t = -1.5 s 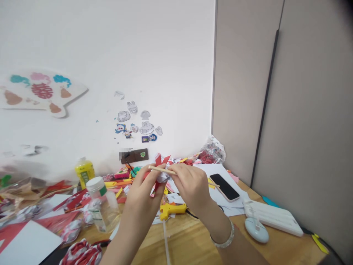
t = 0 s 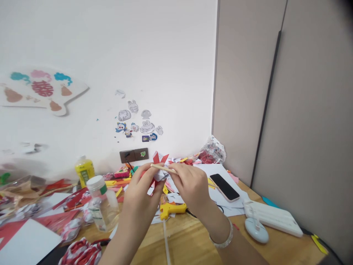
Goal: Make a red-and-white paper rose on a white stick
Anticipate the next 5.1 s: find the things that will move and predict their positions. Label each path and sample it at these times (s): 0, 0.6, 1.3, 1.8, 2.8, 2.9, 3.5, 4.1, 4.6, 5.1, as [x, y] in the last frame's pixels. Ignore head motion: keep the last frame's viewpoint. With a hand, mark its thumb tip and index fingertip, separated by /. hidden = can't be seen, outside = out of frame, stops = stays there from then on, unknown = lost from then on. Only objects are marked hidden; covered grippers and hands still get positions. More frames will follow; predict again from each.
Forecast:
red-and-white paper rose: [161, 173] [160, 174] [158, 168] [152, 171] [160, 186] stops
thin wooden stick: [170, 170] [170, 173] [173, 167] [167, 174] [164, 180] [164, 180] [163, 180] [165, 179] [166, 179] [169, 178]
left hand: [159, 176]/[163, 168] [163, 178]/[163, 166] [163, 171]/[154, 163] [161, 172]/[154, 162] [163, 189]/[164, 178] [164, 191]/[165, 181] [166, 191]/[166, 182] [167, 190]/[168, 180] stops
right hand: [172, 169]/[169, 169] [172, 170]/[168, 169] [172, 170]/[165, 161] [169, 174]/[158, 172] [167, 177]/[172, 182] [169, 177]/[174, 182] [171, 177]/[166, 181] [168, 181]/[170, 181] stops

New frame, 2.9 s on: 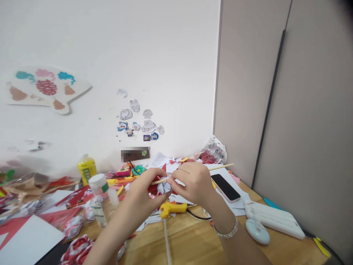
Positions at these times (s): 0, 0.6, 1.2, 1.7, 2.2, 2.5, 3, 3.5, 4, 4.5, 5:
right hand: [170, 176]/[175, 182] [173, 176]/[167, 180] [169, 180]/[171, 181] [169, 178]/[171, 179] [167, 178]/[170, 178] [170, 176]/[170, 179] [172, 176]/[169, 180] [167, 178]/[170, 180] [166, 179]/[169, 181] [170, 177]/[168, 180] [169, 178]/[166, 177]

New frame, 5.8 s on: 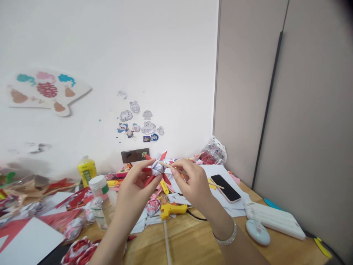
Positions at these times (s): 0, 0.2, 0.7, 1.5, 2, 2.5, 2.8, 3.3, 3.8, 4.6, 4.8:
red-and-white paper rose: [158, 169] [157, 169] [161, 172] [162, 172] [160, 172] [160, 173] stops
left hand: [163, 174]/[156, 162] [163, 172]/[154, 163] [164, 179]/[156, 172] [166, 177]/[162, 164] [163, 174]/[157, 163] [165, 175]/[159, 166] [165, 176]/[160, 166] [166, 176]/[162, 169] [165, 177]/[162, 169] [167, 177]/[163, 170] [167, 177]/[161, 166]
right hand: [174, 169]/[170, 169] [174, 168]/[168, 164] [168, 172]/[162, 164] [176, 168]/[167, 161] [169, 170]/[166, 168] [172, 169]/[168, 174] [171, 171]/[169, 175] [171, 169]/[170, 176] [171, 169]/[170, 177] [170, 169]/[170, 175] [171, 169]/[171, 170]

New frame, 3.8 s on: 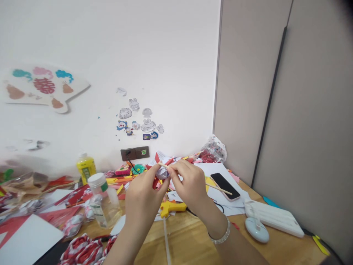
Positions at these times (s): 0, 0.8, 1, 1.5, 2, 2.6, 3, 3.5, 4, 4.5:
thin wooden stick: [167, 167] [169, 168] [176, 164] [174, 171] [173, 169] [177, 158] [169, 168] stops
left hand: [165, 175]/[161, 167] [167, 176]/[163, 168] [166, 175]/[160, 164] [167, 175]/[160, 164] [167, 178]/[163, 168] [168, 178]/[164, 167] [165, 177]/[161, 169] [168, 178]/[164, 172] [167, 178]/[164, 175] [166, 178]/[163, 170]
right hand: [171, 167]/[170, 175] [170, 167]/[170, 173] [170, 167]/[170, 168] [171, 169]/[168, 174] [170, 169]/[169, 176] [178, 162]/[172, 167] [171, 169]/[168, 173] stops

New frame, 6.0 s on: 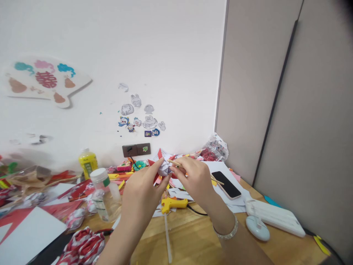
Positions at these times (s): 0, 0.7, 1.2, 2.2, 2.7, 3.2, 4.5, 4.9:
thin wooden stick: [176, 164] [176, 164] [174, 167] [175, 165] [173, 167] [179, 160] [174, 166] [171, 172]
right hand: [173, 164]/[172, 167] [173, 163]/[171, 169] [173, 166]/[169, 166] [173, 164]/[173, 168] [174, 165]/[172, 170] [174, 165]/[172, 168] [173, 169]/[166, 167] [174, 172]/[165, 169]

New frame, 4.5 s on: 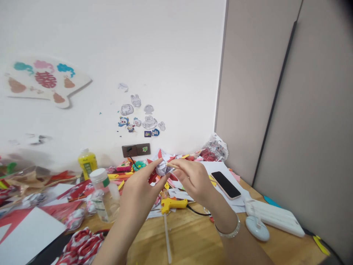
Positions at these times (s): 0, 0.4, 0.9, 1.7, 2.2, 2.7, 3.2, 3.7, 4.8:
thin wooden stick: [174, 166] [170, 173] [169, 175] [170, 174] [176, 174] [173, 173] [173, 172] [175, 172] [173, 175]
left hand: [165, 173]/[162, 161] [164, 173]/[161, 160] [160, 173]/[158, 159] [162, 173]/[158, 159] [167, 176]/[164, 162] stops
right hand: [172, 170]/[166, 167] [173, 172]/[164, 169] [172, 175]/[164, 167] [172, 175]/[164, 169] [172, 176]/[169, 175] [173, 176]/[172, 176] [175, 174]/[173, 180] stops

